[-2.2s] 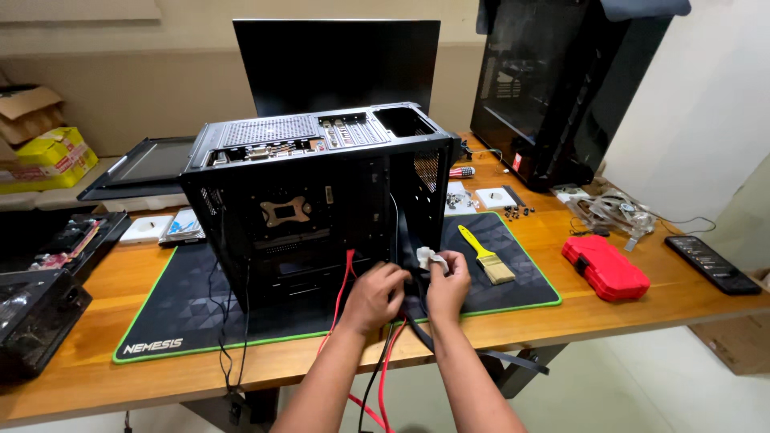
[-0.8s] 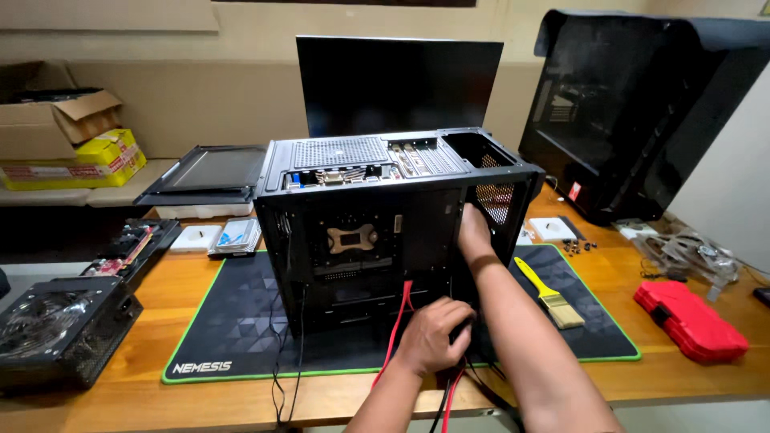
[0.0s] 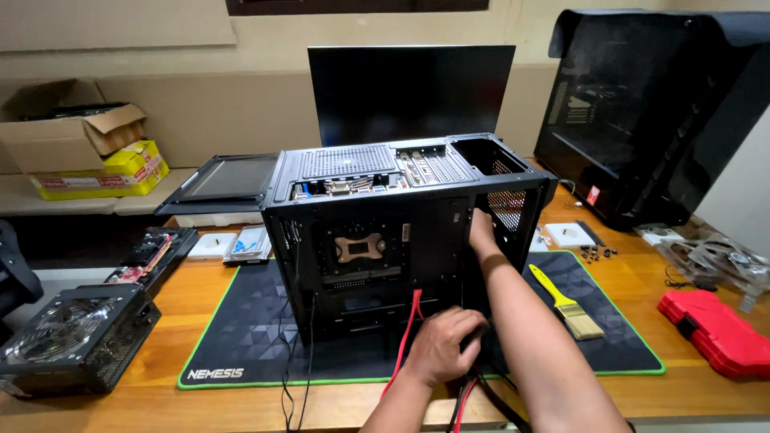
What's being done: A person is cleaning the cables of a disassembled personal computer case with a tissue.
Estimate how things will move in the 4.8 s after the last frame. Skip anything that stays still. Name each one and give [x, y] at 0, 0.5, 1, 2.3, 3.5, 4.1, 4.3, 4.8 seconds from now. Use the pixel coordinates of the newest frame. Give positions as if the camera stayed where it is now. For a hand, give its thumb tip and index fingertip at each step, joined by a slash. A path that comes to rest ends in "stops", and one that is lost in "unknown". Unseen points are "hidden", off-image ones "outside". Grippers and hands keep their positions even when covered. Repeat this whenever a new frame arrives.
white tissue: hidden hidden hidden [476, 263] hidden [476, 237] [476, 239] [479, 245]
right hand: [463, 219]/[467, 220] [469, 224]/[473, 228] [476, 230]/[476, 236] [469, 262]/[470, 268] [476, 237]/[483, 240] [475, 236]/[478, 240] [484, 235]/[481, 237] [469, 225]/[470, 231]

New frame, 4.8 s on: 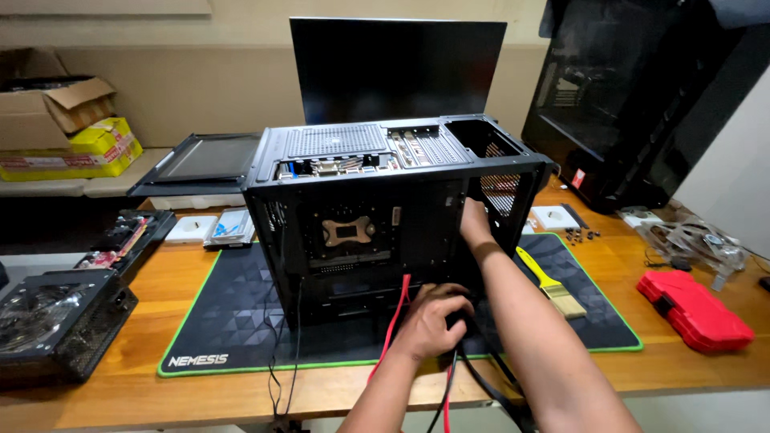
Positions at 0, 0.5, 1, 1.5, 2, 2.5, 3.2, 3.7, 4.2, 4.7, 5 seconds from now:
white tissue: [463, 229] [465, 236] [466, 241] [468, 248] [471, 254] [474, 262] [469, 285] [477, 302] [470, 311] [477, 339] [476, 341]
bundle of flat black cables: [466, 349] [473, 360] [472, 358] [469, 362] [474, 363] [480, 377] [476, 361] [482, 353] [476, 352] [483, 378] [477, 375]
left hand: [461, 324]/[472, 315] [470, 324]/[477, 318] [471, 324]/[478, 315] [472, 327]/[478, 318] [471, 328]/[478, 322] [478, 333]/[485, 325] [478, 334]/[486, 328] [451, 295]/[466, 299] [476, 294]/[472, 291] stops
right hand: [453, 209]/[455, 215] [460, 239]/[464, 242] [459, 241]/[461, 241] [463, 209]/[463, 216] [467, 220]/[466, 223] [466, 266]/[468, 269] [469, 286]/[470, 288] [474, 300]/[469, 297] [470, 311]/[466, 304] [475, 343]/[474, 346] [475, 346]/[474, 346]

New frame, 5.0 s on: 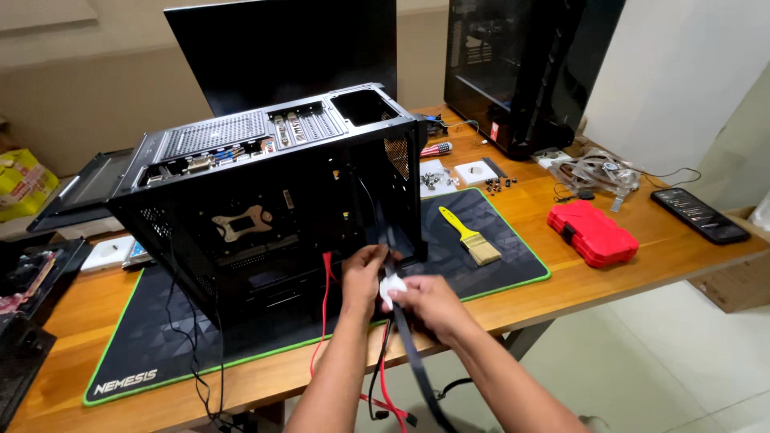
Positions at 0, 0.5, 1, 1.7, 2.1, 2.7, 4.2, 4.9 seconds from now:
white tissue: [391, 287] [388, 286] [393, 292] [400, 318] [407, 282] [400, 291] [411, 320] [405, 386]
bundle of flat black cables: [399, 318] [388, 314] [403, 319] [395, 299] [409, 312] [410, 327] [403, 299] [391, 350]
left hand: [390, 247]/[392, 249] [387, 248]/[391, 251] [399, 251]/[398, 257] [390, 252]/[392, 266] [406, 262]/[409, 268] [402, 262]/[408, 273] [394, 262]/[392, 284] [379, 316]/[400, 328]
right hand: [389, 292]/[391, 293] [375, 291]/[376, 290] [386, 291]/[385, 303] [395, 313]/[387, 330] [396, 283]/[394, 289] [396, 288]/[390, 298] [405, 315]/[402, 332] [400, 380]/[402, 415]

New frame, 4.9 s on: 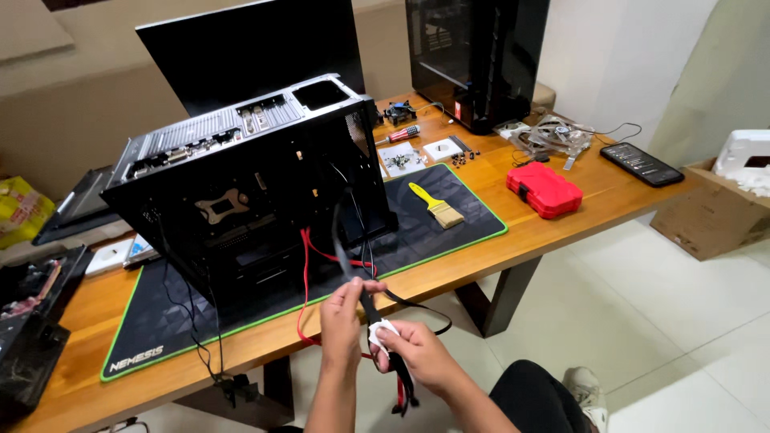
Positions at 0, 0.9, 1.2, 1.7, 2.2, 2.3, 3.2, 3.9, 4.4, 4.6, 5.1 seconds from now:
white tissue: [381, 333] [386, 336] [395, 337] [398, 327] [390, 326] [393, 322] [392, 293] [388, 303] [401, 303] stops
bundle of flat black cables: [368, 306] [372, 301] [378, 293] [377, 297] [369, 288] [371, 285] [370, 270] [365, 264] [381, 276] [381, 273] [377, 270]
left hand: [355, 278]/[376, 287] [381, 300]/[402, 310] [386, 301]/[405, 314] [388, 305]/[420, 310] [380, 292]/[406, 294] [380, 288]/[409, 291] [381, 269]/[400, 272] [376, 267]/[402, 268] [394, 278]/[415, 276] [394, 281]/[414, 281] [388, 279]/[414, 277]
right hand: [377, 329]/[381, 358] [384, 332]/[388, 367] [386, 334]/[388, 371] [388, 326]/[395, 359] [387, 325]/[376, 338] [389, 323]/[379, 330] [384, 296]/[376, 299] [383, 300]/[378, 317] [392, 306]/[389, 321] [392, 309]/[392, 324] [398, 304]/[392, 317]

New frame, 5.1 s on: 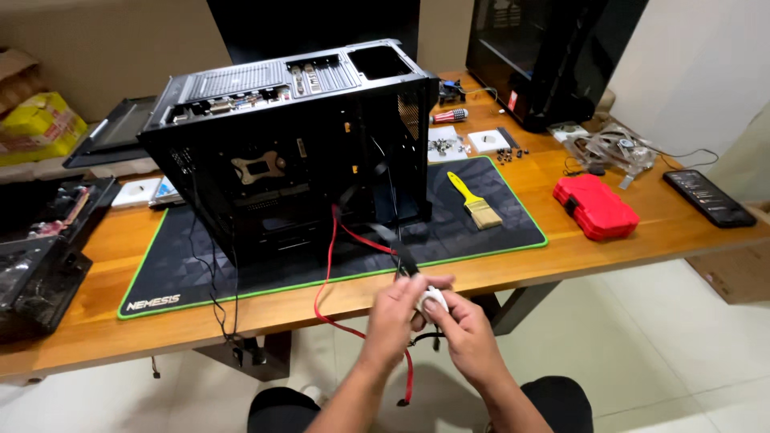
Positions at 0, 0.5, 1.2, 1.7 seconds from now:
white tissue: [432, 300] [438, 304] [426, 321] [428, 319]
right hand: [425, 304]/[415, 315] [429, 310]/[416, 301] [423, 322]/[416, 339] [423, 318]/[416, 334]

